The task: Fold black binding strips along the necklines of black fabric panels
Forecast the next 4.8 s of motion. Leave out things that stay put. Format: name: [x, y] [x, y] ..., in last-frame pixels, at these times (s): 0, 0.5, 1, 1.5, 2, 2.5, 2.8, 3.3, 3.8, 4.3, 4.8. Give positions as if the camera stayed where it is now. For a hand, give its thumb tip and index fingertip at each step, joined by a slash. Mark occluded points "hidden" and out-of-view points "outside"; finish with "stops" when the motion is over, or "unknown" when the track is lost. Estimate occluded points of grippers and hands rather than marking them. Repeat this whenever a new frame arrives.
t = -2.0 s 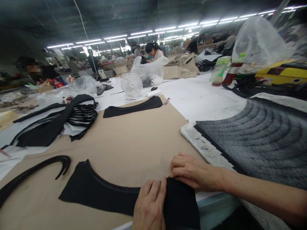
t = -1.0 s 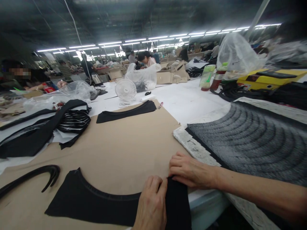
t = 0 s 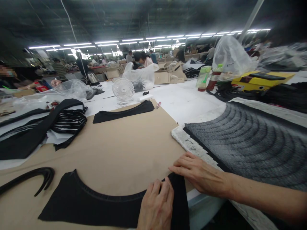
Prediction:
black fabric panel with bound neckline: [115, 211] [117, 211] [117, 211] [125, 213] [117, 210] [116, 210] [116, 210] [119, 209] [124, 206] stops
left hand: [167, 194]/[171, 179] [167, 195]/[170, 179] [168, 195]/[171, 179] [161, 196]/[163, 181] [88, 202]/[101, 193] [95, 213]/[107, 195] [92, 205]/[102, 194] [103, 198]/[106, 202] [108, 197]/[109, 200] [103, 193]/[106, 196] [111, 195]/[107, 201]
right hand: [186, 175]/[169, 171] [192, 184]/[169, 178] [197, 179]/[173, 168] [179, 187]/[163, 182] [139, 196]/[126, 200] [122, 203]/[110, 199] [114, 199]/[104, 199] [116, 205]/[106, 204] [119, 206]/[111, 208] [118, 206]/[108, 203] [118, 205]/[110, 205]

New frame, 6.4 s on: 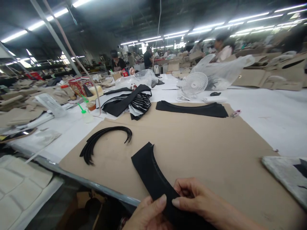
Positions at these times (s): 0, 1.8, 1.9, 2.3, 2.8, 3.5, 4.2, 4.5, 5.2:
black fabric panel with bound neckline: [180, 214] [178, 223] [178, 223] [178, 223] [179, 220] [178, 218] [180, 220] [179, 220] [181, 216]
left hand: [165, 195]/[172, 195] [166, 198]/[158, 213] [166, 197]/[158, 213] [169, 193]/[164, 194] [171, 189]/[168, 185] [173, 193]/[171, 186] [172, 193]/[167, 194] [172, 194]/[168, 195] [170, 187]/[167, 175]
right hand: [173, 202]/[179, 201] [184, 199]/[177, 206] [184, 200]/[177, 207] [181, 193]/[176, 202] [179, 187]/[182, 200] [174, 185]/[179, 197] [175, 189]/[170, 193] [176, 188]/[174, 197] [172, 180]/[177, 194]

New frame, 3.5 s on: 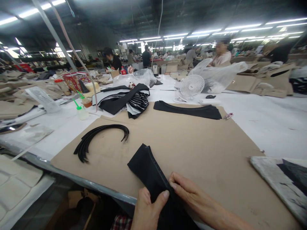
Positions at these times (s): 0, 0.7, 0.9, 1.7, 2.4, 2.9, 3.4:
black fabric panel with bound neckline: [174, 214] [175, 216] [174, 215] [177, 212] [181, 212] [187, 209] [203, 195]
left hand: [169, 190]/[167, 183] [168, 190]/[163, 191] [168, 191]/[164, 193] [167, 184]/[164, 174] [171, 184]/[167, 173] [163, 174]/[158, 166] [185, 189]/[196, 175]
right hand: [171, 182]/[175, 194] [171, 187]/[166, 191] [173, 185]/[170, 194] [169, 178]/[173, 191] [174, 183]/[172, 190] unknown

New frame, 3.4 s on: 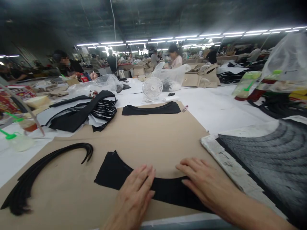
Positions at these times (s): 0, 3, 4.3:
black fabric panel with bound neckline: [164, 190] [152, 159] [149, 110]
left hand: [148, 192]/[155, 173] [114, 144]/[118, 142] [146, 121]/[147, 119]

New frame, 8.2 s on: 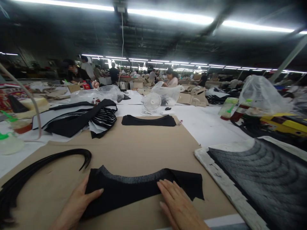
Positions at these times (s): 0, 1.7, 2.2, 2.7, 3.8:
black fabric panel with gray neckline: [139, 192] [120, 195] stops
bundle of black binding strips: [38, 164] [38, 164] [38, 164] [31, 167] [63, 155]
left hand: [104, 186]/[101, 172] [77, 185]/[81, 169] [83, 162]/[79, 166] [91, 165]/[96, 166] [51, 141]/[49, 137]

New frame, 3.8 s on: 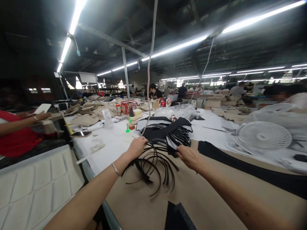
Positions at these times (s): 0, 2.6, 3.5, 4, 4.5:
bundle of black binding strips: [149, 160] [157, 165] stops
left hand: [149, 146]/[148, 142] outside outside outside outside

